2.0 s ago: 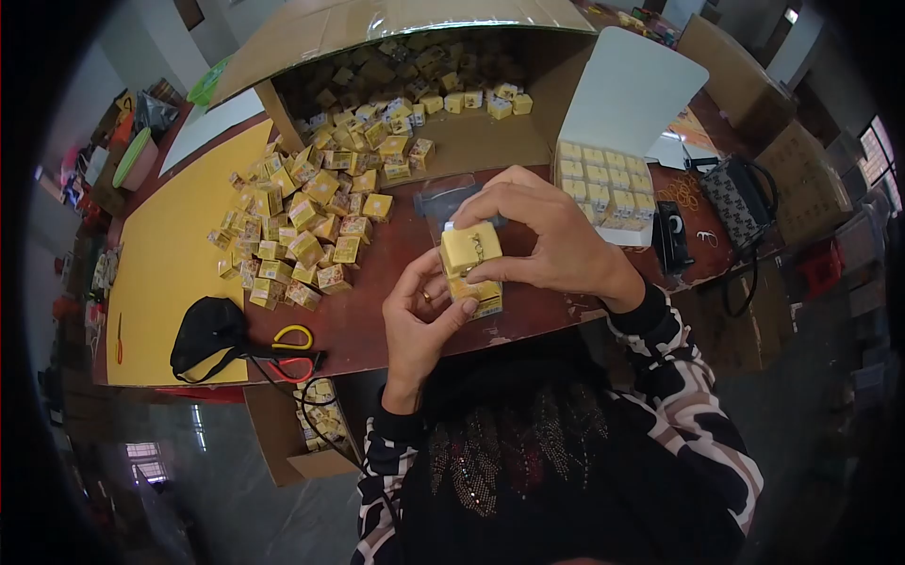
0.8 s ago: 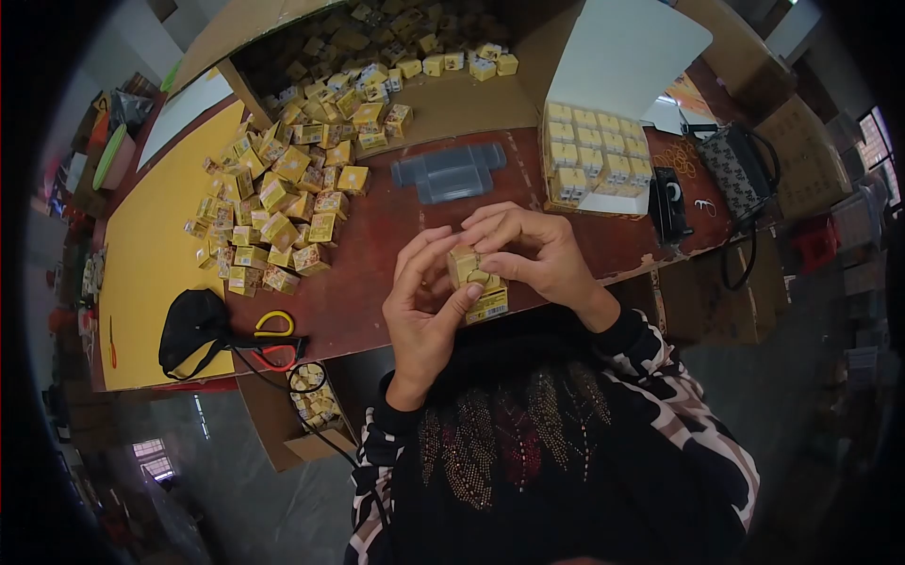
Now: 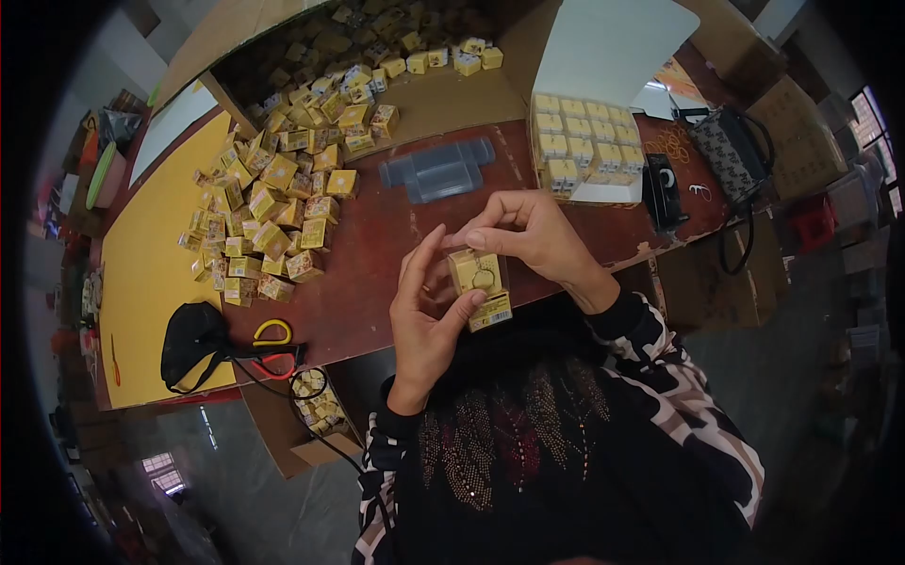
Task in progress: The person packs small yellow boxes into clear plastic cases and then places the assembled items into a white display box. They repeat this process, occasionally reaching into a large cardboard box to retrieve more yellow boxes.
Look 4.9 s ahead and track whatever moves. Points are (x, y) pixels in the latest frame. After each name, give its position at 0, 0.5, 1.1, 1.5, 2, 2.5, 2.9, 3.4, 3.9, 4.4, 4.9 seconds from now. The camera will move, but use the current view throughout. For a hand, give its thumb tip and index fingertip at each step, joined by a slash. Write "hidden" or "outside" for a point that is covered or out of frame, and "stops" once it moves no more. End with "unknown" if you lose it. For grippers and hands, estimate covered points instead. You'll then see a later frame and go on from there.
clear plastic case packed with yellow boxes: (479, 287) (482, 286) (496, 282) (505, 281) (502, 269) (507, 277) (513, 272) (525, 249) (520, 245) (536, 258) (522, 264)
left hand: (483, 291)/(447, 229) (481, 289)/(460, 240) (491, 283)/(475, 236) (499, 280)/(485, 237) (494, 274)/(477, 249) (494, 274)/(484, 248) (496, 267)/(488, 239) (512, 268)/(503, 239) (515, 276)/(537, 266) (527, 282)/(531, 258) (509, 273)/(498, 248)
right hand: (473, 236)/(475, 237) (486, 253)/(486, 252) (502, 250)/(502, 250) (508, 246)/(511, 246) (673, 171)/(668, 167) (679, 207)/(679, 213) (681, 227)/(679, 228) (654, 231)/(651, 225) (548, 256)/(542, 241) (541, 261)/(546, 237) (691, 197)/(689, 198)

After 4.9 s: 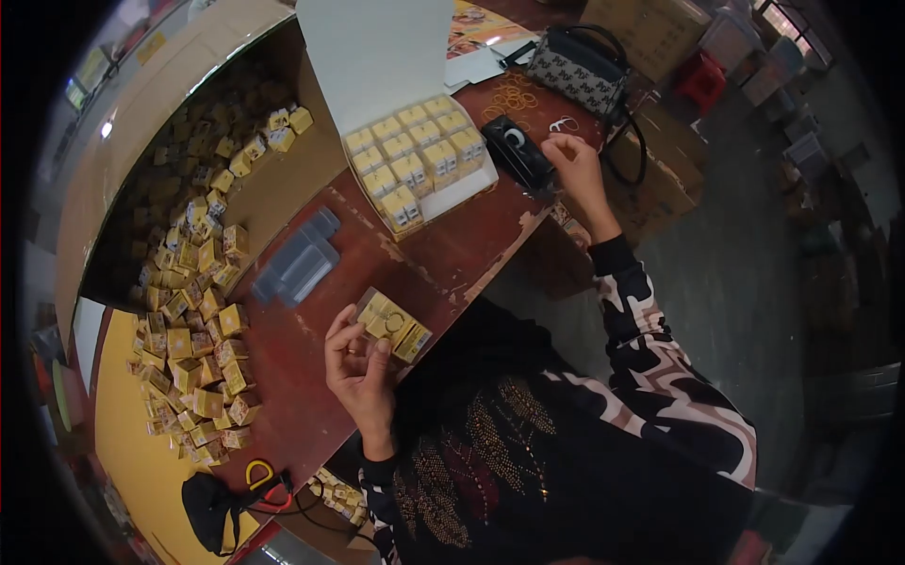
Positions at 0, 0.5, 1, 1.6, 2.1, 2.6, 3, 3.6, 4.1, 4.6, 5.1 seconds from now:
clear plastic case packed with yellow boxes: (392, 328) (393, 325) (384, 319) (373, 320) (377, 321) (372, 309) (410, 282) (434, 192) stops
clear plastic folding case: hidden hidden hidden hidden hidden hidden hidden hidden (293, 267) (290, 304) (314, 356)
flat clear plastic case blank: hidden hidden hidden hidden hidden hidden hidden hidden hidden (299, 295) (324, 323)
left hand: (384, 342)/(362, 328) (386, 339)/(362, 323) (359, 338)/(338, 319) (354, 340)/(326, 324) (357, 336)/(337, 315) (387, 340)/(366, 328) (435, 334)/(452, 319) (306, 270)/(276, 237) (278, 284)/(274, 281) (276, 318)/(270, 311) (337, 367)/(291, 341)
right hand: (546, 144)/(546, 145) (555, 153)/(553, 157) (563, 169)/(563, 169) (415, 339)/(396, 285) (411, 339)/(392, 315) (429, 269)/(408, 251) (433, 281)/(426, 245) (440, 204)/(419, 179) (350, 254)/(334, 237) (323, 272)/(302, 254) (320, 360)/(306, 344)

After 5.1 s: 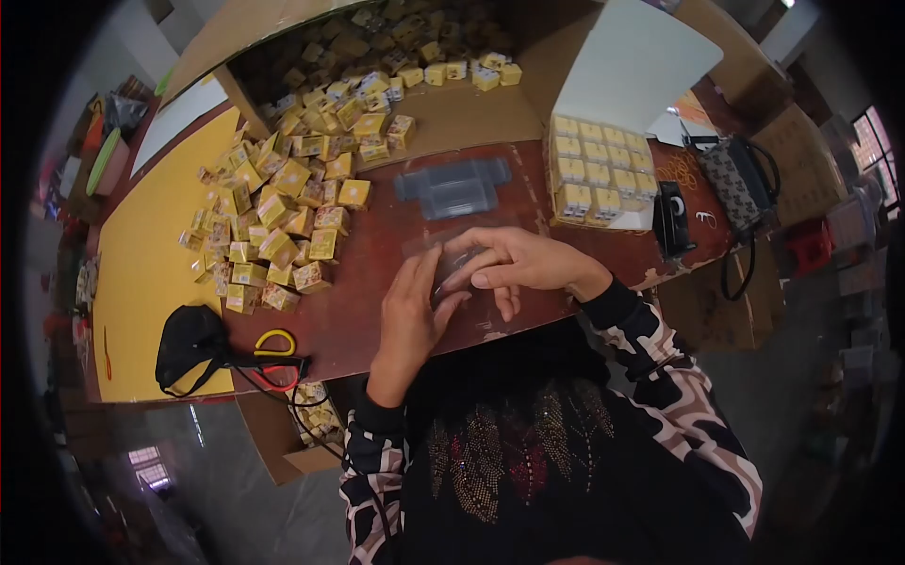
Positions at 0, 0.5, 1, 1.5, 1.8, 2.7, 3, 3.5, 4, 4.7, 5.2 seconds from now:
clear plastic folding case: (455, 271) (411, 308) (376, 329) (434, 313) (455, 311) (484, 316) (493, 318) (499, 312) (509, 313) stops
small yellow printed box: (353, 194) (353, 193) (426, 240) (506, 267) (530, 283) (499, 267) (495, 293) (493, 303) (503, 305) (502, 311) (505, 316)
left hand: (462, 294)/(438, 246) (379, 324)/(388, 303) (352, 332)/(362, 304) (429, 334)/(411, 298) (449, 328)/(432, 294) (482, 331)/(461, 290) (491, 331)/(470, 288) (488, 317)/(474, 278) (500, 321)/(468, 274) (502, 322)/(474, 274) (499, 319)/(493, 293)
right hand: (475, 278)/(452, 257) (357, 202)/(354, 174) (442, 256)/(411, 222) (520, 294)/(500, 248) (550, 291)/(519, 269) (519, 286)/(507, 254) (509, 306)/(492, 282) (514, 304)/(511, 249) (519, 299)/(532, 290) (506, 283)/(512, 281) (515, 305)/(513, 297)

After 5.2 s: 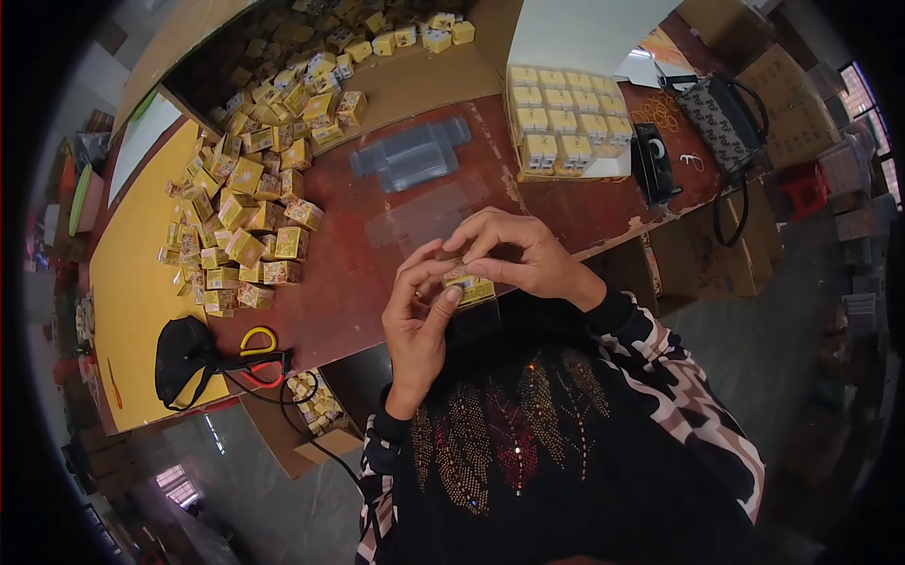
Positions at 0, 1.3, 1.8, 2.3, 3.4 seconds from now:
clear plastic folding case: (470, 287) (401, 284) (351, 286) (353, 298) hidden
small yellow printed box: (470, 284) (398, 284) (352, 287) (354, 299) hidden
left hand: (458, 290)/(449, 262) (410, 304)/(386, 249) (374, 301)/(332, 282) (372, 310)/(327, 293) unknown
right hand: (474, 272)/(471, 264) (403, 126)/(409, 128) (390, 6)/outside (362, 39)/(372, 24) (340, 9)/outside

